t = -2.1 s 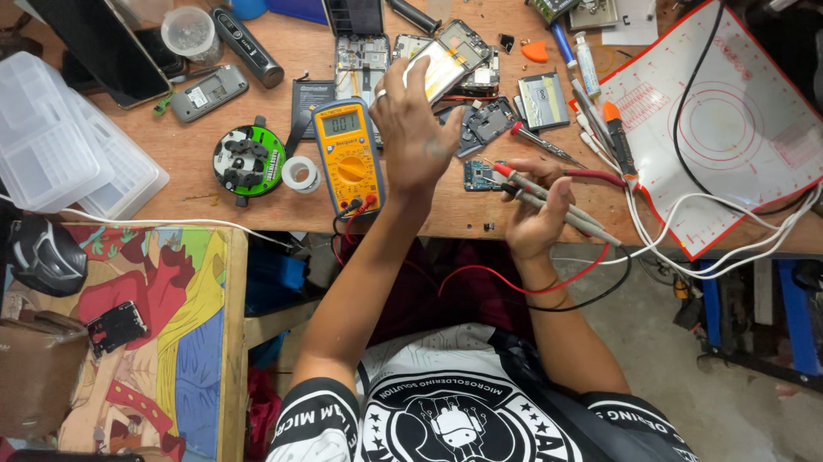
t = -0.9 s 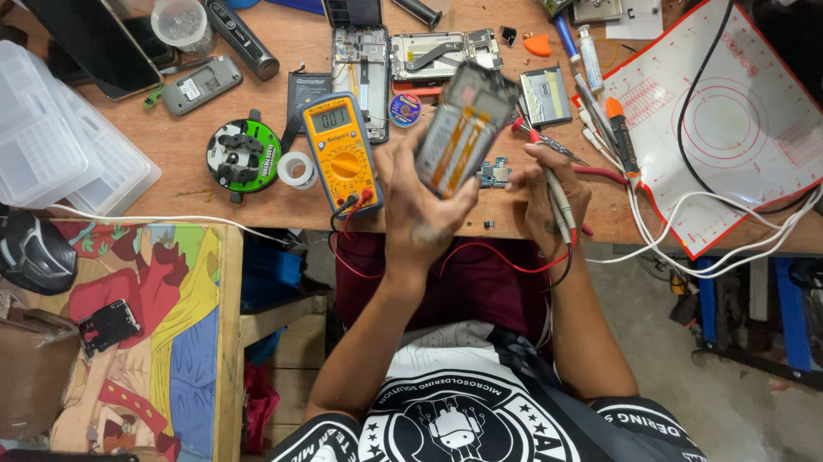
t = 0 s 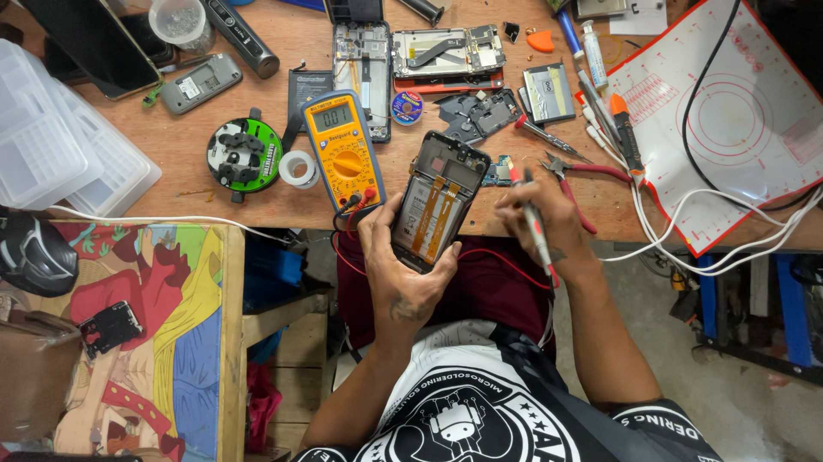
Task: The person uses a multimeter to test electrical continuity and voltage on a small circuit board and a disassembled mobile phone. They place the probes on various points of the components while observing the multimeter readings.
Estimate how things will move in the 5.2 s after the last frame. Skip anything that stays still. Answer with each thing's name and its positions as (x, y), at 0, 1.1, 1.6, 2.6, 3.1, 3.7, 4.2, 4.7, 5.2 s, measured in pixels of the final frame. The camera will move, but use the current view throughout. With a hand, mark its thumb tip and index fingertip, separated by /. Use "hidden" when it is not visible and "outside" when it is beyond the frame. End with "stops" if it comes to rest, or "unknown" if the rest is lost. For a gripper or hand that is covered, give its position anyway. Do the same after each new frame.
opened phone with orange flex cables: (437, 201) (464, 230) (472, 199) (477, 196) (471, 199) stops
multimeter probe with red lead: (539, 235) (536, 169) (574, 181) (558, 191) (538, 236) (474, 228) (408, 239) (437, 205) (445, 199)
multimeter probe with black lead: (534, 228) (543, 176) (582, 185) (565, 213) (544, 252) (520, 244) (603, 211) (560, 190) (558, 190)
small blue circuit board: (498, 172) (497, 153) (504, 147) stops
left hand: (455, 247)/(397, 194) (455, 273)/(431, 211) (459, 241)/(445, 177) (479, 161)/(469, 159) (506, 215)/(515, 182) (490, 222)/(467, 197) (431, 222)/(417, 208) (464, 188)/(465, 171) (468, 186)/(475, 170)
right hand: (503, 206)/(509, 200) (504, 168)/(521, 138) (546, 154)/(551, 142) (528, 179)/(527, 157) (516, 227)/(504, 194) (491, 244)/(504, 179) (605, 190)/(593, 142) (519, 167)/(506, 157) (515, 170)/(506, 161)

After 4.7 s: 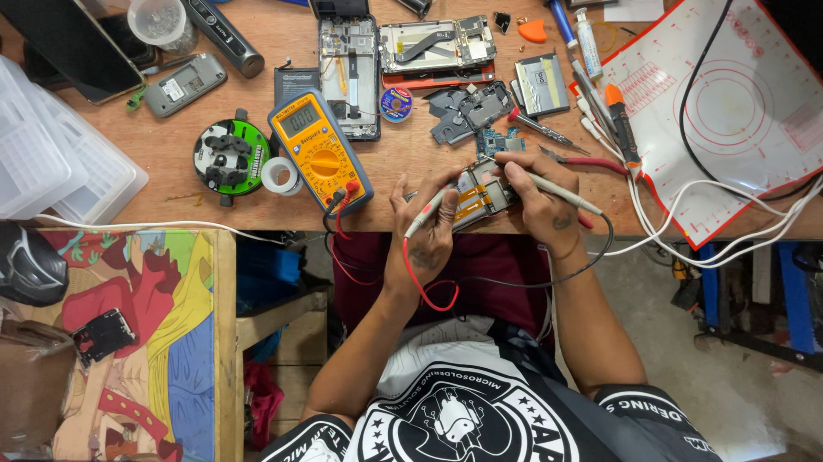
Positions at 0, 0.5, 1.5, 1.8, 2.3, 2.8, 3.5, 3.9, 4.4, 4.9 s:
multimeter probe with red lead: (431, 208) (438, 201) (437, 197) (422, 200) (436, 195) stops
left hand: (457, 191)/(459, 173) (462, 188)/(469, 171) (465, 184)/(469, 170) (456, 179)/(463, 167) (465, 177)/(471, 166) stops

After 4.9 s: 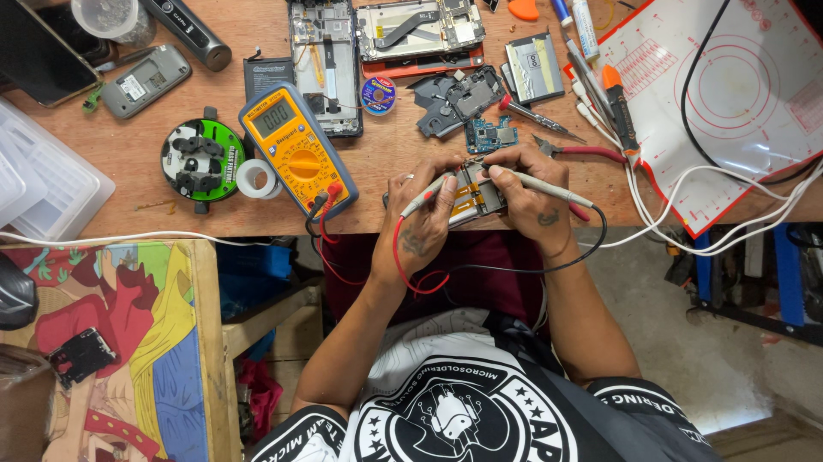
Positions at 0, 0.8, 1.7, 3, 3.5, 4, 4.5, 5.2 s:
multimeter probe with red lead: (426, 194) (426, 195) (427, 193) (425, 181) (423, 174) (425, 172) (423, 173) (426, 181)
multimeter probe with black lead: (547, 187) (547, 188) (542, 191) (540, 193) (541, 192) (541, 193) (563, 177) (551, 189)
left hand: (454, 179)/(458, 164) (454, 180)/(458, 166) (454, 180)/(460, 165) (450, 173)/(459, 167) (448, 172)/(456, 173) (449, 179)/(452, 176) (447, 181)/(451, 177) (444, 161)/(449, 140)
right hand: (496, 167)/(491, 161) (495, 169)/(490, 162) (492, 169)/(488, 161) (490, 172)/(488, 164) (491, 172)/(488, 163) (492, 173)/(488, 165) (503, 166)/(501, 155) (504, 163)/(499, 141)

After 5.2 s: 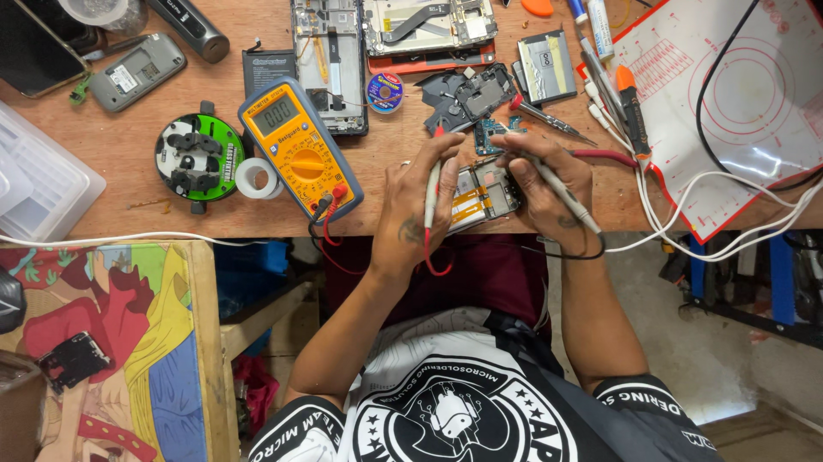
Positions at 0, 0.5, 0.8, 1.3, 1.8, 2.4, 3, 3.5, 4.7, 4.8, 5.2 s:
multimeter probe with red lead: (433, 181) (433, 198) (436, 196) (447, 197) (451, 196) (459, 193) (456, 195) stops
multimeter probe with black lead: (562, 191) (521, 203) (520, 197) (522, 178) (527, 181) (553, 179) (551, 192) (523, 176) (561, 199) stops
left hand: (454, 161)/(458, 138) (449, 174)/(450, 146) (447, 170)/(449, 144) (461, 177)/(466, 144) (464, 178)/(472, 143) (466, 179)/(477, 143) (467, 178)/(475, 151) (463, 178)/(470, 153) (466, 178)/(473, 154) (466, 178)/(473, 154) (469, 177)/(467, 136)
right hand: (514, 163)/(510, 139) (486, 173)/(476, 160) (482, 170)/(486, 150) (473, 159)/(493, 143) (484, 153)/(497, 134) (520, 142)/(516, 122) (503, 165)/(512, 145) (481, 154)/(485, 126) (511, 168)/(519, 166) stops

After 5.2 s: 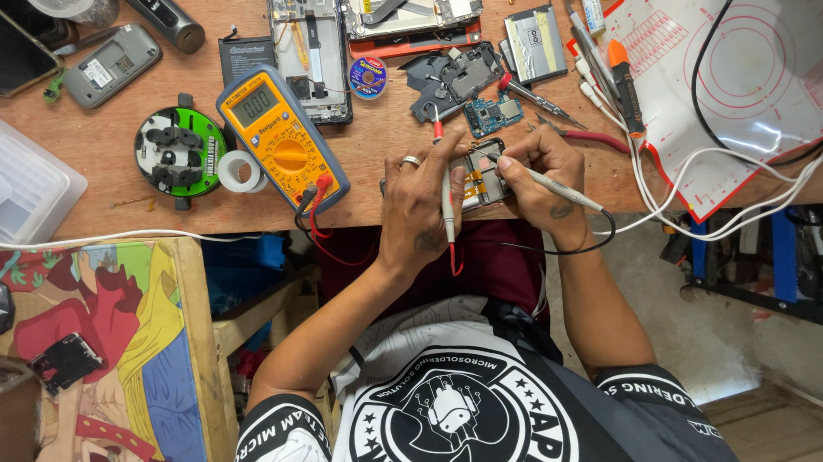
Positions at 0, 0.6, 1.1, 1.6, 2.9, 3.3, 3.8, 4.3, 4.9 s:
multimeter probe with red lead: (445, 186) (431, 192) (427, 188) (428, 186) (428, 187) (429, 189) stops
left hand: (462, 167)/(458, 125) (463, 175)/(466, 158) (455, 170)/(456, 157) stops

